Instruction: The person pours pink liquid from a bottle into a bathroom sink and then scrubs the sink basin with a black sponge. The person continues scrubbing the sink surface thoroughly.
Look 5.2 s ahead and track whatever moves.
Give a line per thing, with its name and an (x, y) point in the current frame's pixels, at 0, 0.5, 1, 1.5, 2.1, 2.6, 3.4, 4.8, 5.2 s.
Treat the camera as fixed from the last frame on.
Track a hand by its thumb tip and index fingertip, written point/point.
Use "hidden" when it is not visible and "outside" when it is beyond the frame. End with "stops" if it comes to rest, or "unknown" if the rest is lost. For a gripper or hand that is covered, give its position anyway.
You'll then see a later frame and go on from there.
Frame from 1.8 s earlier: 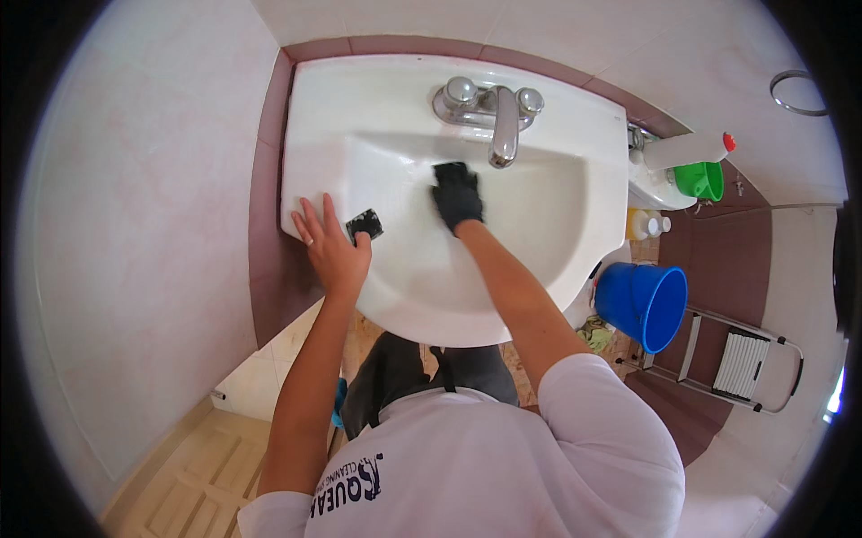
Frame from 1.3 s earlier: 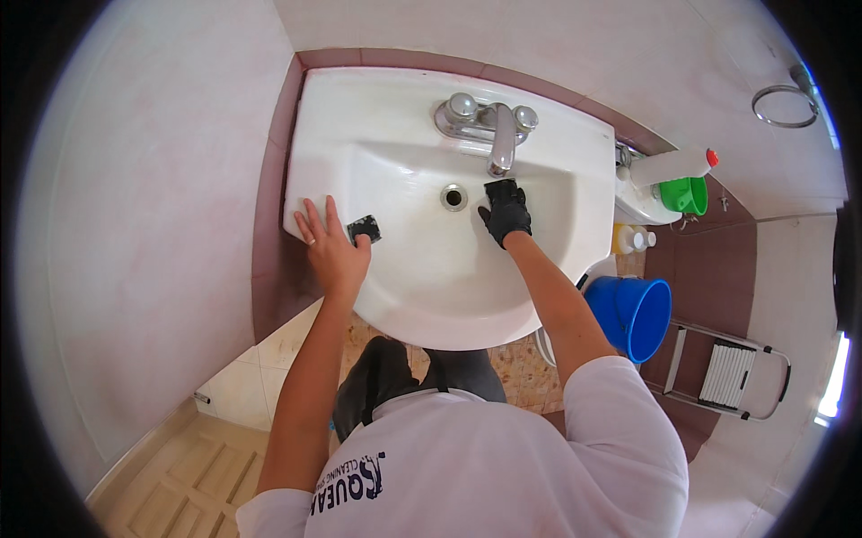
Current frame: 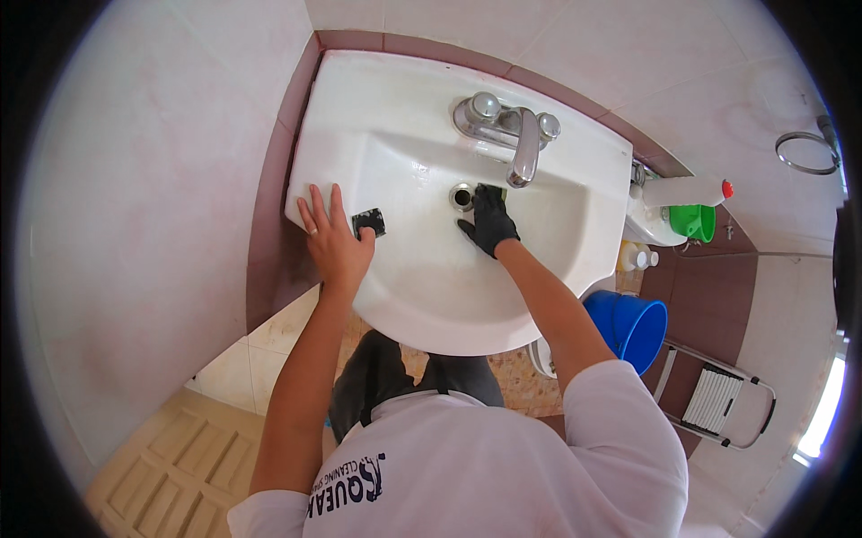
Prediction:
black and yellow scrubbing sponge: (490, 199) (491, 207) (489, 196) (492, 190) (457, 247) (468, 232) (519, 209) (541, 244) (542, 237)
right hand: (460, 221)/(478, 191) (473, 232)/(480, 201) (475, 224)/(480, 195) (472, 221)/(478, 190) (438, 275)/(444, 243) (450, 251)/(458, 225) (499, 227)/(511, 202) (500, 264)/(532, 233) (501, 257)/(534, 228)

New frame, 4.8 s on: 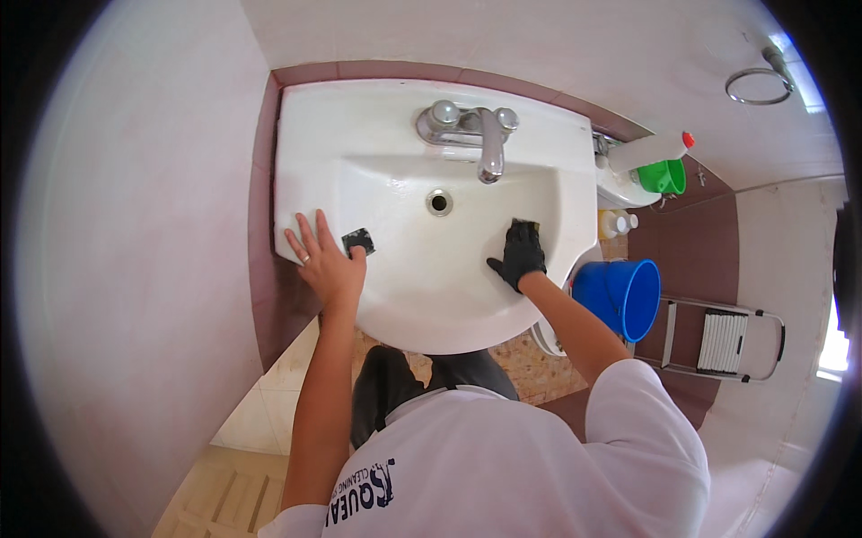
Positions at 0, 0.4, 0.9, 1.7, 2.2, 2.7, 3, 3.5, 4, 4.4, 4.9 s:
black and yellow scrubbing sponge: (525, 233) (525, 225) (537, 194) (528, 212) (514, 214) (536, 200) (539, 203) (527, 231) (541, 199) (541, 195) (541, 215)
right hand: (490, 259)/(515, 224) (489, 252)/(516, 218) (503, 224)/(529, 192) (494, 233)/(519, 201) (487, 230)/(509, 197) (505, 218)/(527, 186) (508, 225)/(526, 192) (495, 249)/(516, 213) (510, 219)/(534, 187) (509, 218)/(532, 185) (509, 237)/(533, 203)

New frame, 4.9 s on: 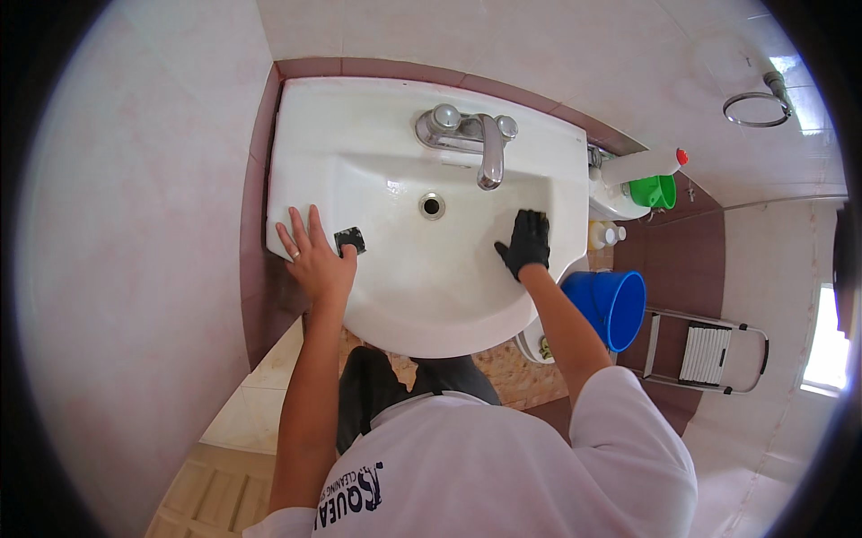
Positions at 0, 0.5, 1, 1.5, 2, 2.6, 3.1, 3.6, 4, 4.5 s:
black and yellow scrubbing sponge: (532, 223) (536, 224) (534, 200) (506, 217) (494, 218) (517, 202) (504, 202) (457, 273) (489, 256) (521, 218)
right hand: (499, 243)/(525, 211) (505, 247)/(526, 212) (502, 221)/(527, 189) (473, 235)/(495, 204) (467, 236)/(488, 204) (487, 221)/(507, 190) (477, 225)/(493, 192) (437, 301)/(442, 264) (458, 278)/(478, 245) (492, 235)/(510, 205)

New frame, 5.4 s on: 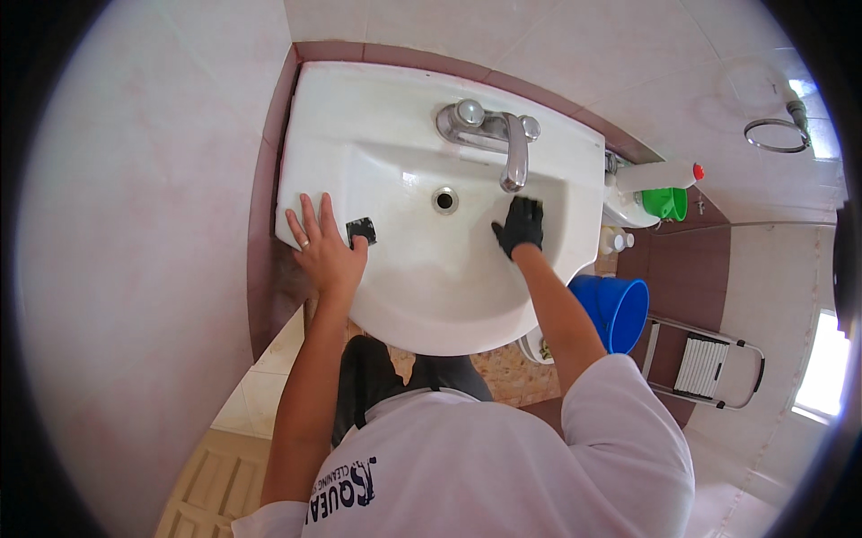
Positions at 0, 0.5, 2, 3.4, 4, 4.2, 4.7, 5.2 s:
black and yellow scrubbing sponge: (527, 211) (518, 232) (494, 252) (446, 303) (445, 309) (487, 287) (520, 227) (505, 270)
left hand: (349, 239)/(323, 196) (343, 240)/(318, 198) (344, 234)/(318, 193) (360, 233)/(348, 192) (456, 336)/(439, 296) (496, 320)/(482, 278) (526, 276)/(514, 243) (515, 298)/(500, 264)
right hand: (494, 225)/(518, 198) (488, 248)/(510, 219) (468, 267)/(484, 243) (437, 308)/(436, 299) (549, 232)/(568, 210) stops

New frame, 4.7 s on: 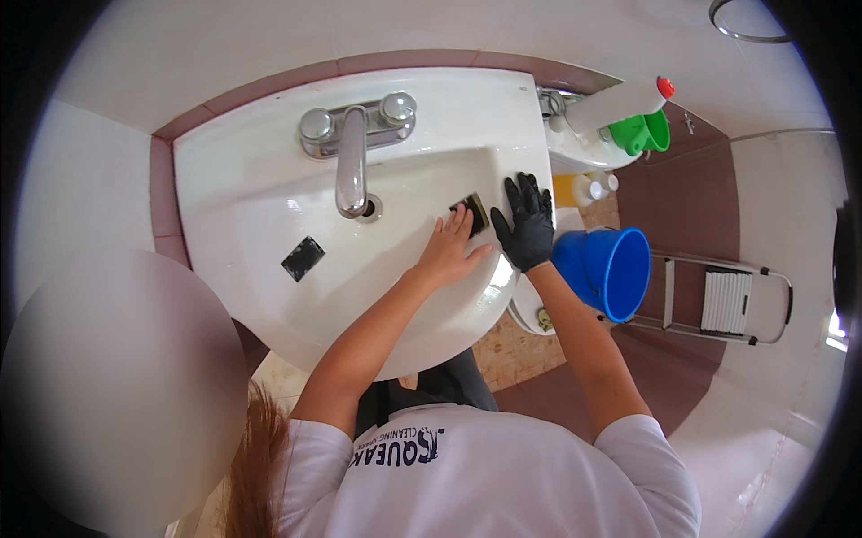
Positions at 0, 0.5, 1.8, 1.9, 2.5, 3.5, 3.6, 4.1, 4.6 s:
black and yellow scrubbing sponge: (469, 215) (462, 265) (447, 285) (452, 272) (450, 286) (471, 278) (421, 250) (432, 241) (446, 262)
left hand: (484, 270)/(468, 233) (477, 296)/(458, 259) (448, 316)/(444, 275) (454, 304)/(450, 261) (452, 309)/(448, 271) (467, 299)/(455, 268) (442, 278)/(429, 252) (442, 267)/(435, 246) (444, 274)/(439, 249)
right hand: (498, 215)/(513, 182) (499, 211)/(518, 178) (499, 214)/(527, 181) stops

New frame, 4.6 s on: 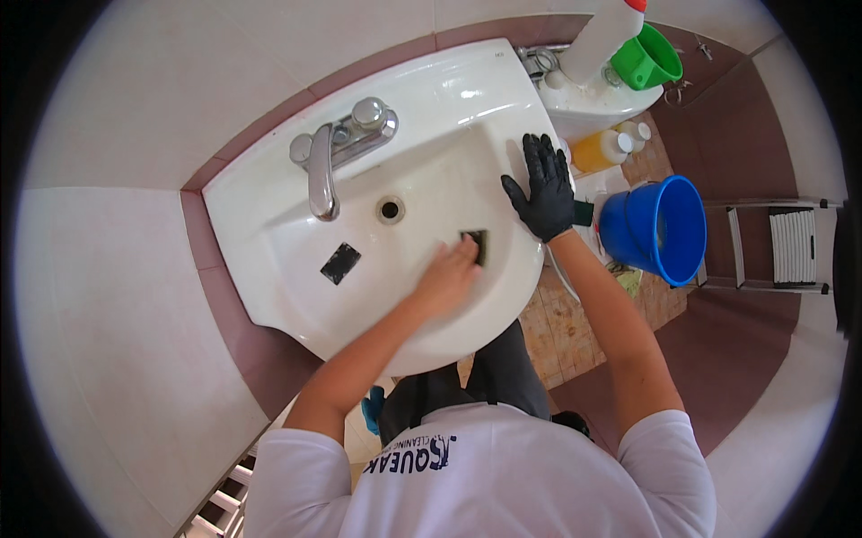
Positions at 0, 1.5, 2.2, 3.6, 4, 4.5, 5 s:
black and yellow scrubbing sponge: (473, 247) (454, 254) (492, 205) (446, 176) (468, 178) (498, 222) (472, 167)
left hand: (472, 259)/(465, 236) (455, 273)/(449, 255) (487, 222)/(479, 198) (463, 183)/(451, 169) (483, 195)/(466, 176) (500, 240)/(491, 212) (489, 197)/(476, 174)

